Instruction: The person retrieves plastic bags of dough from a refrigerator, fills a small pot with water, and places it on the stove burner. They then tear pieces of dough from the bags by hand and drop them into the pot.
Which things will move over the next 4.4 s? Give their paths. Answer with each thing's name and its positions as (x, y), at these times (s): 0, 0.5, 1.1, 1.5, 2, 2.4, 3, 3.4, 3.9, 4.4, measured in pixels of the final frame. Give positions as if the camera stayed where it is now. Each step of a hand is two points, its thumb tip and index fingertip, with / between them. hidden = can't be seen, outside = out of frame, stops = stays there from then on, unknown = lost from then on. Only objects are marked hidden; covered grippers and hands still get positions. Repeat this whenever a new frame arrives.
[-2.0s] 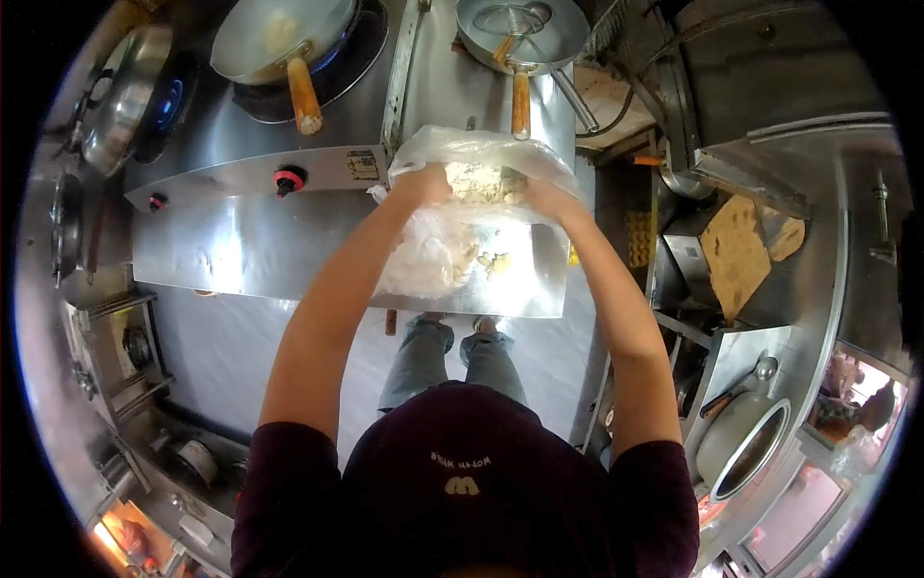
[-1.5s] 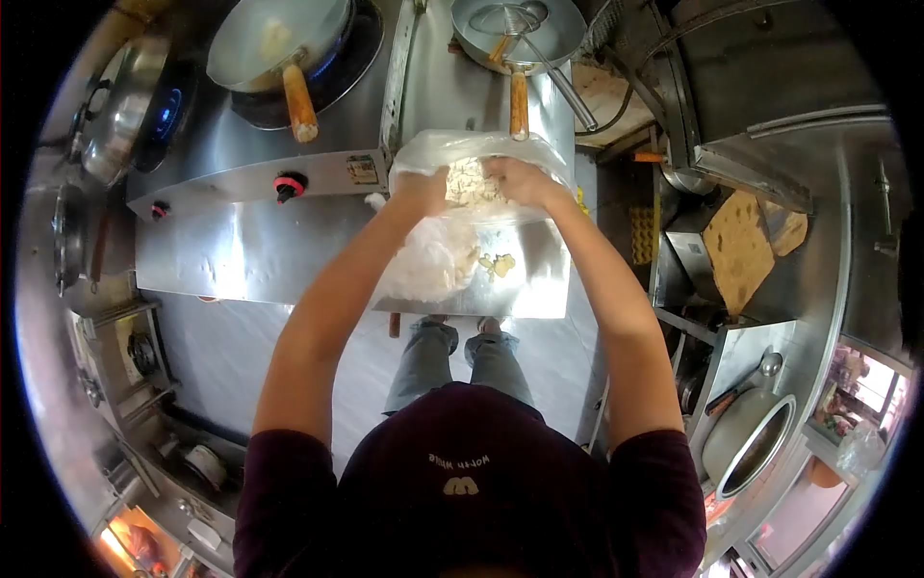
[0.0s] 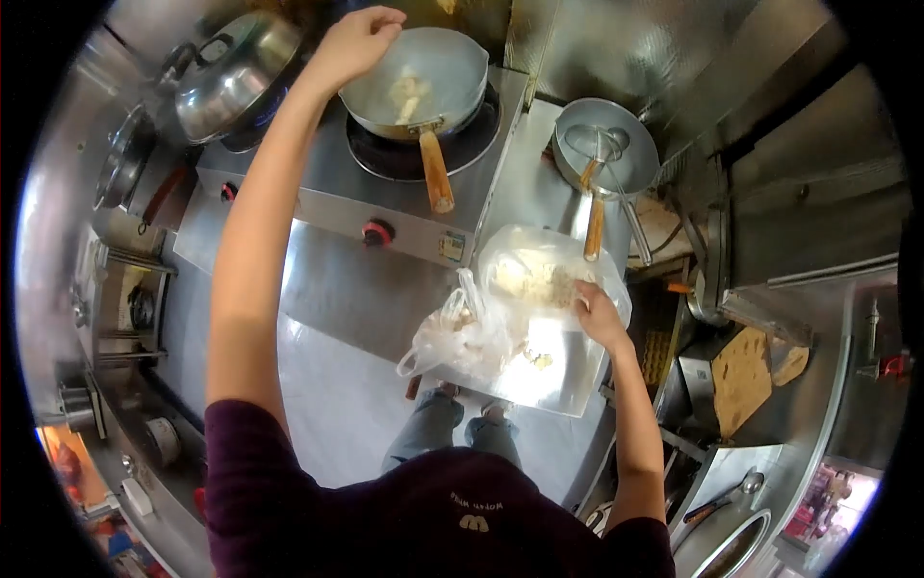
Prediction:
thin, nearly empty plastic bag: (459, 341) (463, 337) (478, 342) (505, 299) (445, 320) (384, 323) (383, 297) (373, 295) (377, 276) (365, 295)
clump of pale dough pieces: hidden hidden hidden hidden hidden (338, 361) (340, 333) (342, 316) (351, 306) (363, 314)
left hand: (399, 33)/(401, 23) (473, 360)/(475, 335) (480, 334)/(480, 314) (499, 331)/(505, 320) (414, 375)/(416, 368) (310, 328)/(308, 314) (344, 315)/(333, 294) (295, 277)/(303, 279) (290, 244)/(301, 245) (271, 266)/(275, 256)
right hand: (580, 303)/(578, 283) (502, 374)/(501, 354) (532, 351)/(531, 340) (545, 323)/(547, 336) (437, 387)/(440, 373) (370, 337)/(372, 332) (360, 322)/(359, 304) (387, 311)/(383, 296) (397, 313)/(385, 289) (379, 322)/(385, 287)

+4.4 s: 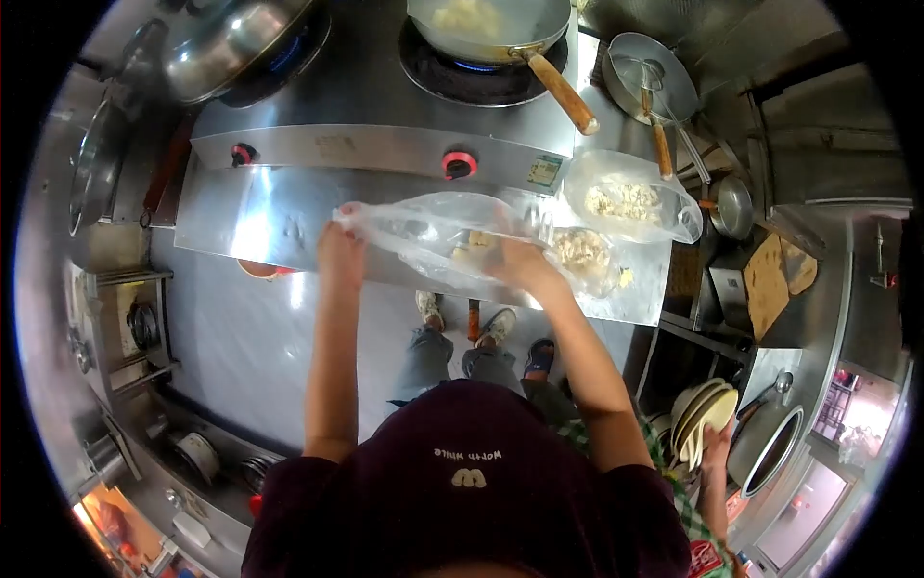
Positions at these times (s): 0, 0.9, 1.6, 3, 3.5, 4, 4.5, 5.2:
thin, nearly empty plastic bag: (440, 236) (458, 248) (475, 243) (474, 219) (514, 241) (514, 241) (514, 241) (421, 248)
clump of pale dough pieces: (476, 251) (489, 261) hidden (492, 237) (508, 239) (505, 118) (526, 28) hidden
left hand: (349, 216)/(350, 203) (490, 275)/(492, 267) (491, 280)/(489, 272) (478, 225)/(487, 228) (487, 218)/(508, 217) (494, 94)/(516, 93) (509, 121)/(518, 123) (404, 261)/(404, 244)
right hand: (487, 258)/(487, 219) (500, 250)/(496, 237) (495, 260)/(495, 255) (507, 217)/(498, 212) (542, 236)/(529, 222) (612, 253)/(603, 236) (616, 268)/(612, 260) (585, 294)/(597, 273)

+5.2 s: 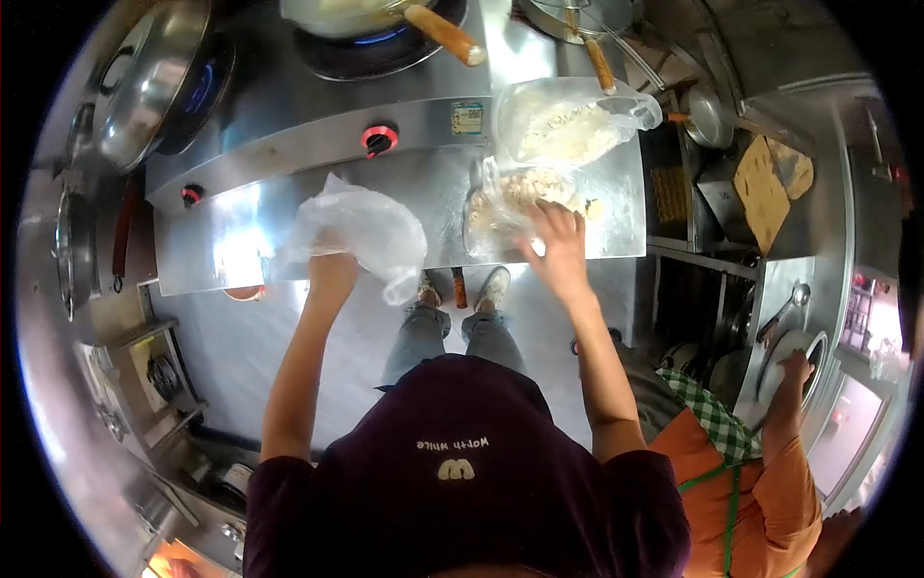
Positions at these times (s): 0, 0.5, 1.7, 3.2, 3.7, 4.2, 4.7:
thin, nearly empty plastic bag: (361, 231) (379, 212) (322, 206) stops
clear plastic bag of dough pieces: (520, 207) (525, 208) (471, 203) (480, 208) (472, 212) stops
left hand: (351, 248)/(346, 232) (384, 247)/(371, 209) (490, 228)/(493, 210) (433, 216)/(431, 189) (449, 233)/(441, 209) (445, 234)/(446, 212) (446, 228)/(443, 220)
right hand: (537, 236)/(545, 211) (588, 231)/(590, 208) (517, 220)/(511, 208) (536, 203)/(535, 185) (512, 203)/(509, 202) (514, 203)/(504, 191) (505, 209)/(503, 201)

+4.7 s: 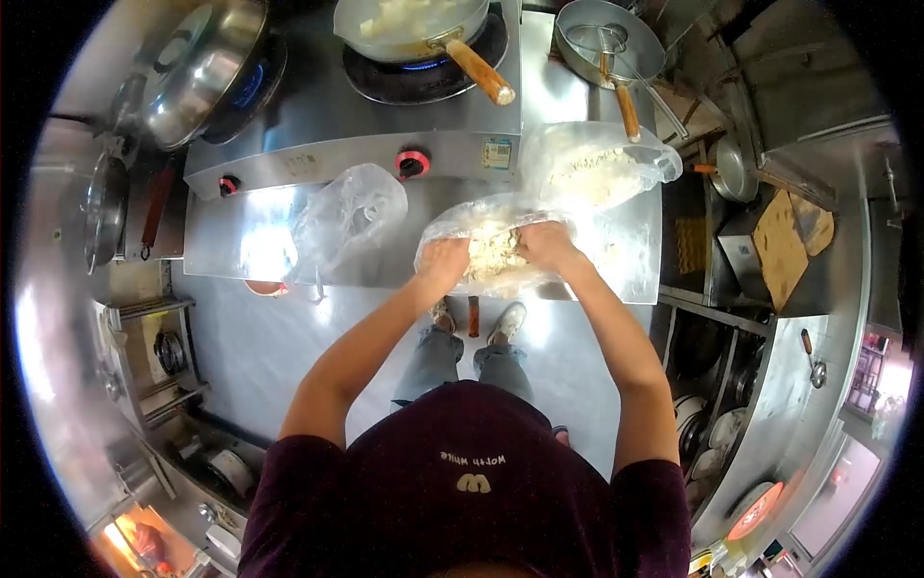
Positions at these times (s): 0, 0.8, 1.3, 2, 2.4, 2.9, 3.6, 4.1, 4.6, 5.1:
clear plastic bag of dough pieces: (491, 246) (496, 248) (504, 247) (493, 247) (493, 247) (493, 247) (496, 244) (490, 244) (491, 246) (504, 259)
handful of dough pieces: hidden (461, 239) (515, 241) (500, 247) (497, 248) (499, 253) (477, 249) (439, 208) (412, 11) hidden
left hand: (465, 256)/(464, 249) (461, 220)/(486, 223) (503, 249)/(503, 224) (484, 232)/(499, 220) (486, 224)/(506, 220) (498, 227)/(519, 226) (488, 226)/(493, 230) (432, 173)/(447, 166) (421, 52)/(426, 49) (482, 300)/(481, 285)
right hand: (523, 245)/(522, 237) (525, 229)/(520, 228) (544, 232)/(541, 231) (515, 239)/(508, 241) (529, 250)/(512, 235) (538, 225)/(524, 220) (524, 277)/(521, 267) (519, 251)/(521, 233) (536, 247)/(530, 240) (543, 267)/(552, 262)

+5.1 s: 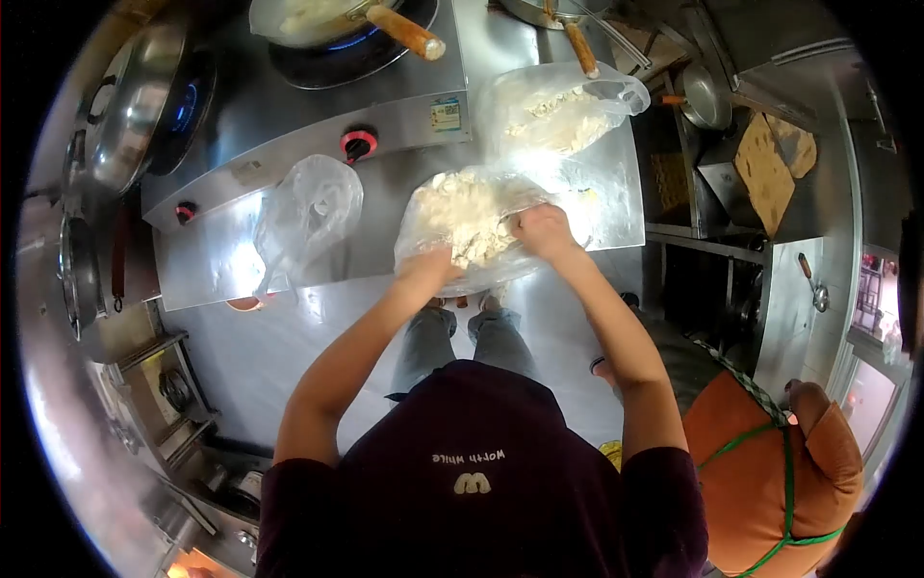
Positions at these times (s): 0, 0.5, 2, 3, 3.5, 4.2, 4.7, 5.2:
large handful of dough pieces: hidden hidden hidden (446, 205) (447, 200) (476, 201) (466, 209) (444, 198)
left hand: (457, 272)/(454, 256) (483, 256)/(513, 244) (457, 197)/(450, 184) (437, 181)/(459, 182) (435, 187)/(450, 186) (525, 212)/(536, 220) (478, 195)/(501, 201) (408, 190)/(418, 168)
right hand: (516, 224)/(525, 218) (503, 185)/(495, 159) (495, 187)/(486, 173) (504, 195)/(499, 190) (485, 205)/(485, 186) (474, 199)/(491, 189) (482, 226)/(488, 207) (478, 179)/(454, 163)

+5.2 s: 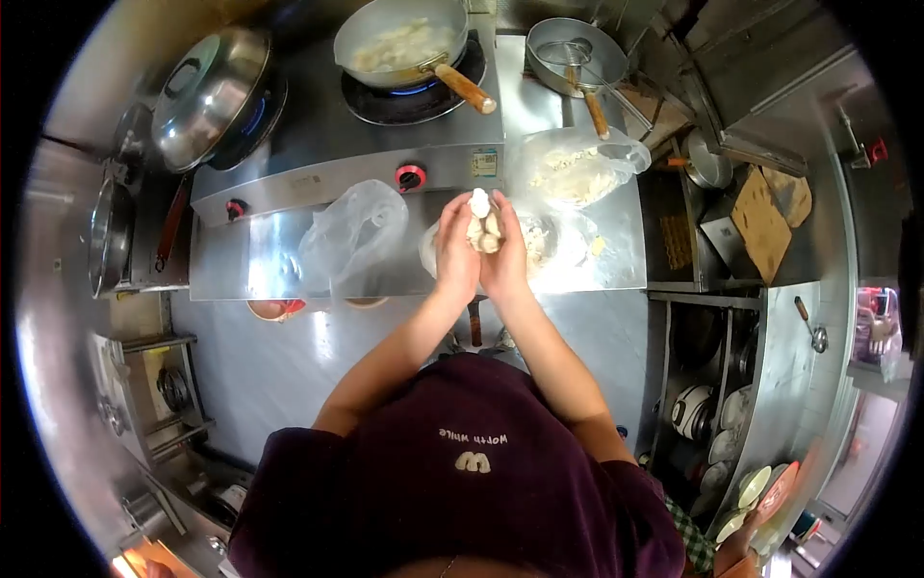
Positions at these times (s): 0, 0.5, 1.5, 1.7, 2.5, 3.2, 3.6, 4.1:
clear plastic bag of dough pieces: (527, 243) (527, 243) (527, 243) (527, 243) (527, 243) (527, 243) (494, 251) (493, 253)
large handful of dough pieces: (484, 223) (500, 220) (511, 221) (510, 217) (476, 189) (381, 39) hidden hidden
left hand: (460, 208)/(468, 194) (470, 209)/(469, 182) (522, 219)/(485, 183) (531, 221)/(488, 182) (454, 173)/(439, 146) (422, 184)/(435, 178) (453, 264)/(458, 255) (455, 267)/(456, 265)
right hand: (512, 206)/(494, 194) (553, 208)/(525, 181) (569, 214)/(539, 183) (566, 212)/(535, 181) (517, 161)/(483, 136) (504, 157)/(493, 162) (534, 264)/(536, 257) (530, 272)/(535, 262)

